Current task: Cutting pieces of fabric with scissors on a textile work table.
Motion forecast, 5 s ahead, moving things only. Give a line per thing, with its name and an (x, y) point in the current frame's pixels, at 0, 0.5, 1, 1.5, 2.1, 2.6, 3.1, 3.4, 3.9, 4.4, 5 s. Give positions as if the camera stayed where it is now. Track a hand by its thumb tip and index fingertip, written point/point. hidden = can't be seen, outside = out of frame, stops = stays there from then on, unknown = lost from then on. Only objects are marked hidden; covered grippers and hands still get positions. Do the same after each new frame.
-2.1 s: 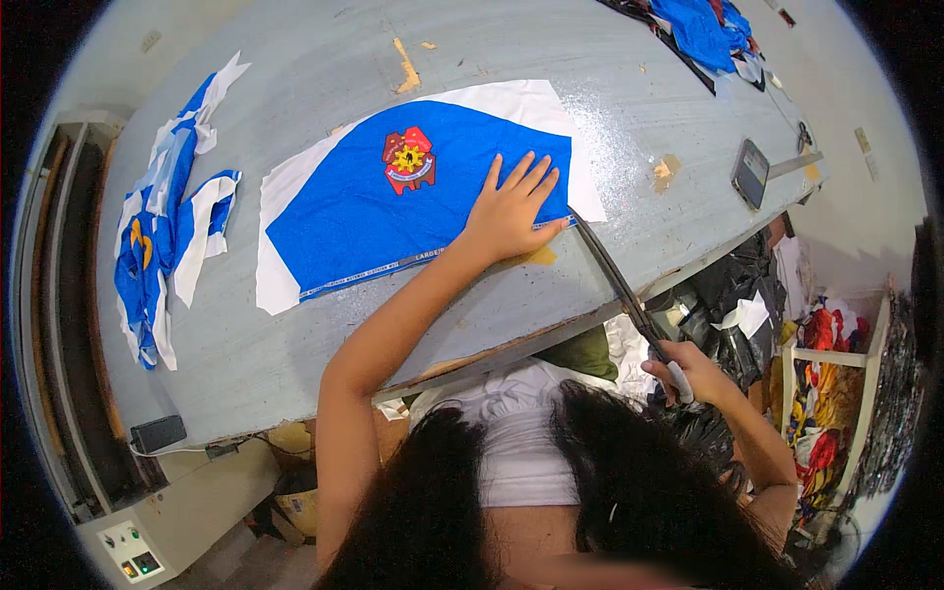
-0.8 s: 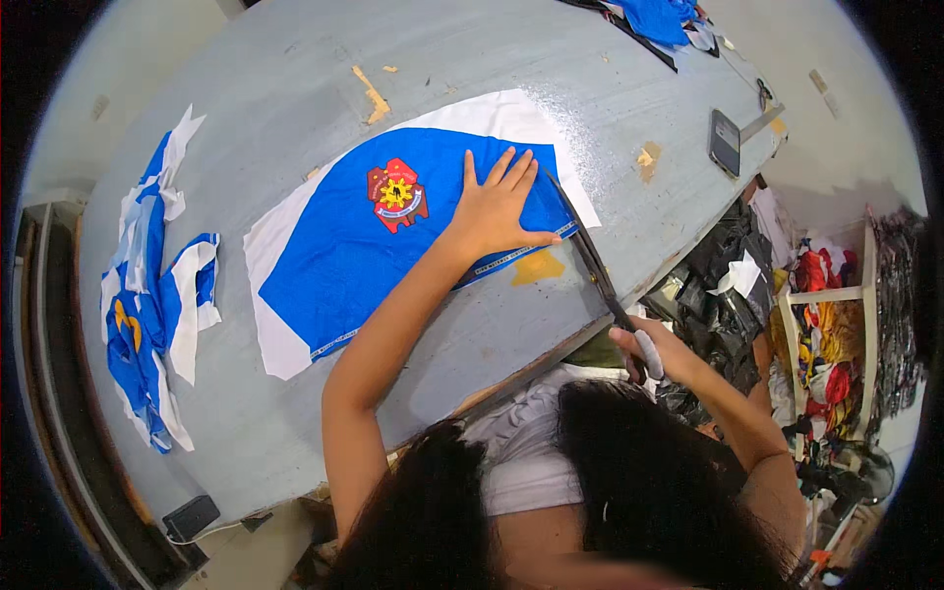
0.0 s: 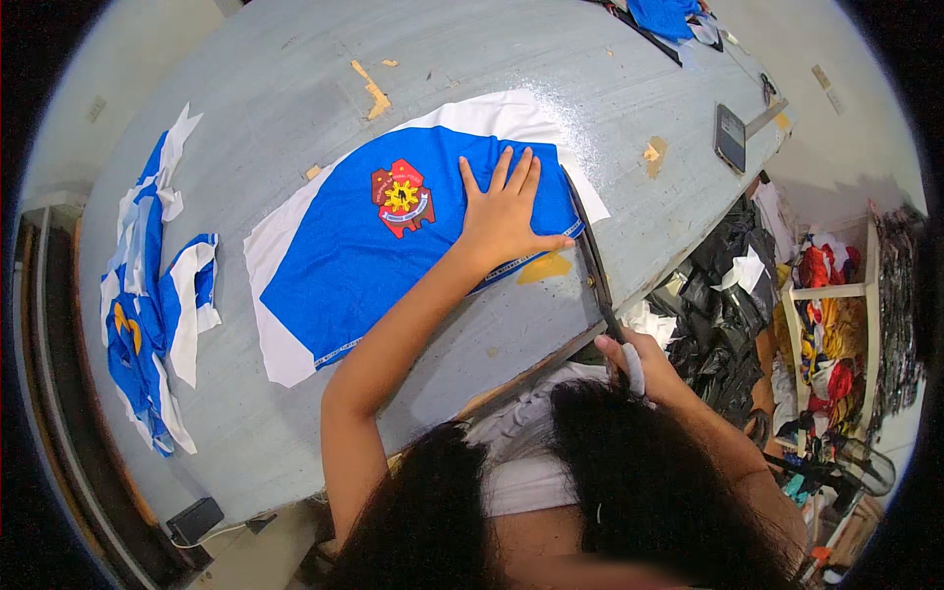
large black tailor's scissors: (602, 289) (601, 291) (597, 270) (595, 270) (594, 270) (595, 276) (590, 253) (589, 245) (646, 276) (676, 231) (600, 294)
blue fabric panel with red emblem: (414, 225) (414, 226) (414, 226) hidden hidden hidden hidden hidden (416, 228) (410, 227) (354, 207)
right hand: (598, 338)/(604, 353) (599, 339)/(604, 358) (597, 300)/(605, 344) (587, 299)/(605, 345) (590, 297)/(605, 344) (585, 303)/(602, 344) (587, 277)/(604, 332) (587, 268)/(605, 323) (636, 273)/(620, 301) (659, 267)/(651, 283) (654, 359)/(642, 349)

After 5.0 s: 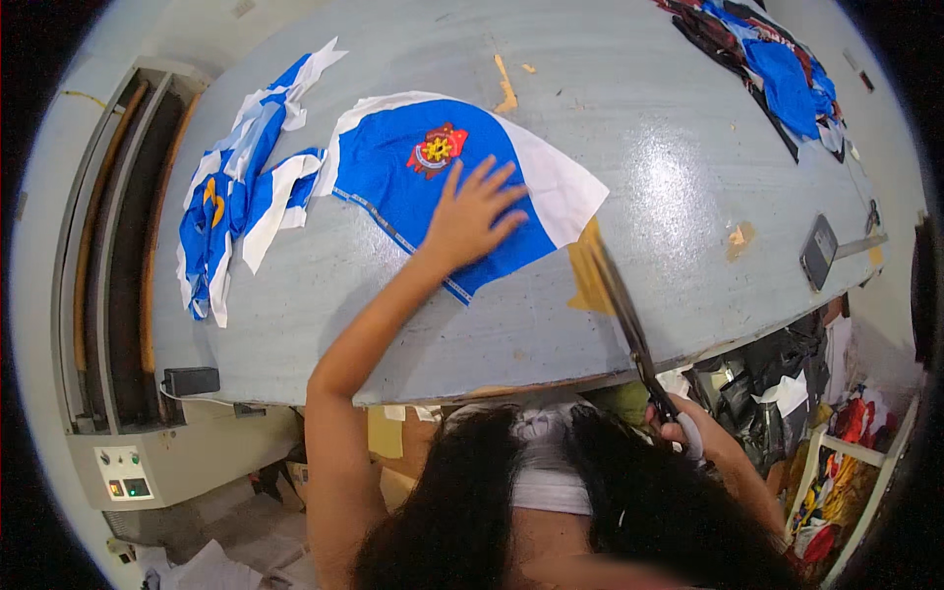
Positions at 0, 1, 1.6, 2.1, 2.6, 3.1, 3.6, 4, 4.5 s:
large black tailor's scissors: (636, 347) (618, 349) (618, 353) (594, 339) (590, 338) (579, 333) (569, 317) (567, 319) (562, 305)
blue fabric panel with red emblem: (450, 184) hidden (437, 212) (437, 213) (437, 216) stops
right hand: (657, 427)/(652, 415) (626, 411)/(640, 408) (623, 414)/(644, 414) (591, 399)/(618, 399) (584, 394)/(610, 400) (572, 389)/(597, 406) (569, 360)/(591, 398) (558, 366)/(581, 387) (547, 341)/(580, 371)

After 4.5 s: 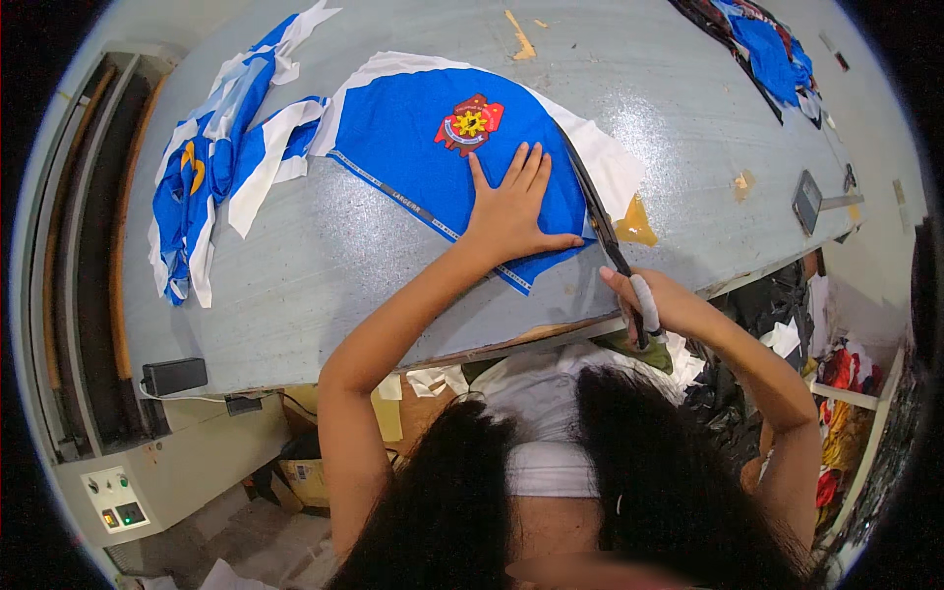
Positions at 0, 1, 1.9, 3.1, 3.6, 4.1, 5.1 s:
large black tailor's scissors: (608, 239) (605, 215) (600, 180) (591, 146) (624, 158) (737, 264) (622, 261)
blue fabric panel with red emblem: (466, 164) hidden hidden hidden (460, 167) (477, 217) (472, 168)
wide white fabric offcut: hidden (610, 154) (610, 154) (610, 154) (614, 120) (733, 210) (732, 213)
right hand: (601, 273)/(624, 308) (606, 251)/(622, 291) (597, 224)/(638, 249) (599, 190)/(640, 202) (639, 186)/(664, 224) (731, 277)/(713, 290) (634, 311)/(639, 334)

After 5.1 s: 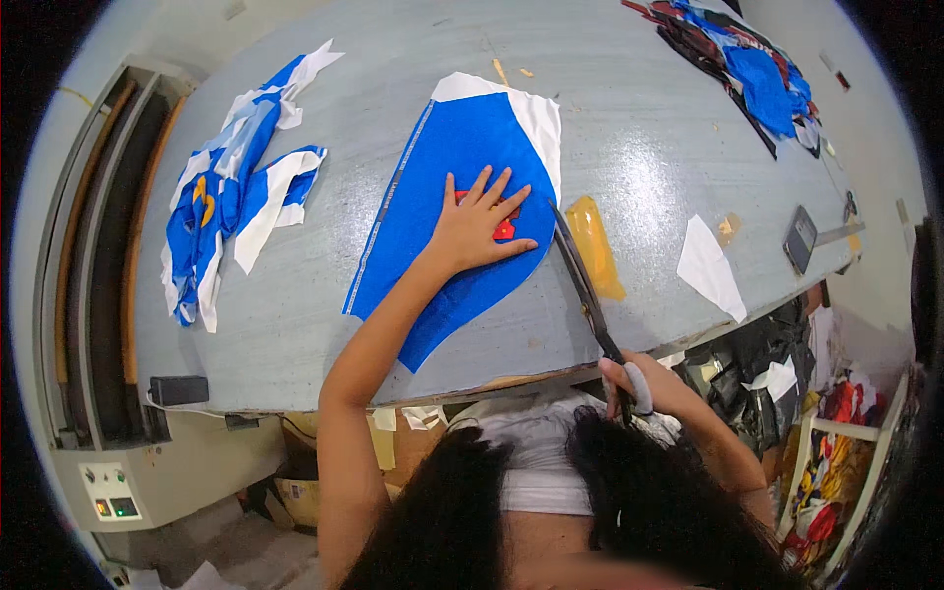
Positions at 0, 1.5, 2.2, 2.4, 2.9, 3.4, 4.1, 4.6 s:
large black tailor's scissors: (593, 313) (587, 270) (592, 262) (589, 247) (588, 244) (572, 218) (564, 199) (546, 175)
left hand: (532, 248)/(528, 189) (539, 254)/(508, 183) (536, 255)/(504, 180) unknown
right hand: (601, 362)/(609, 383) (582, 309)/(611, 341) (596, 302)/(618, 327) (590, 286)/(616, 316) (584, 282)/(607, 301) (569, 242)/(609, 290) (560, 227)/(601, 259) (541, 197)/(581, 236)

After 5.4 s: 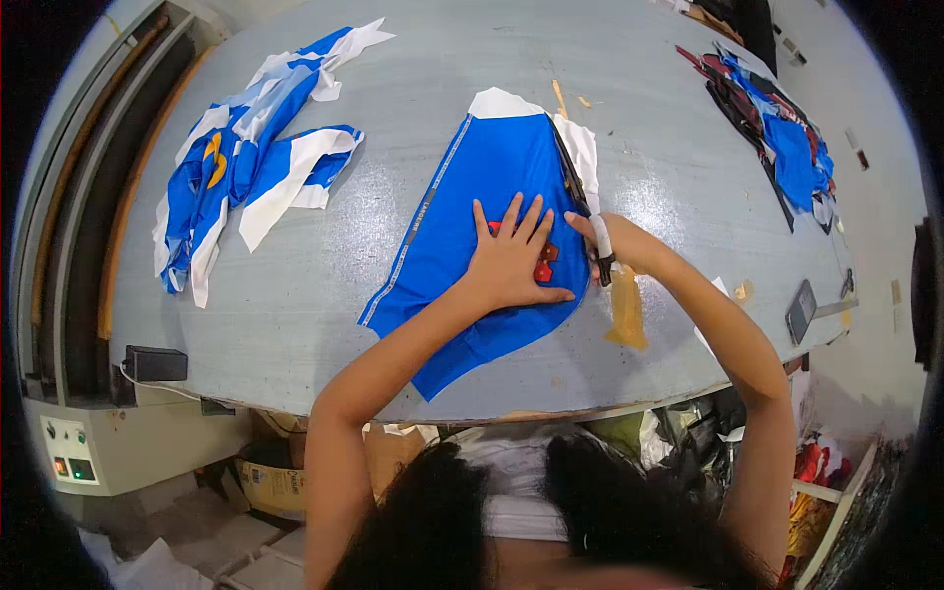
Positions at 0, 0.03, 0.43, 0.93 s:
large black tailor's scissors: (578, 196) (578, 196) (578, 190) (601, 206)
narrow white fabric offcut: (581, 153) (581, 153) (581, 153) (612, 158)
right hand: (568, 213)/(588, 257) (567, 212)/(588, 257) (561, 197)/(577, 244) (595, 213)/(602, 248)

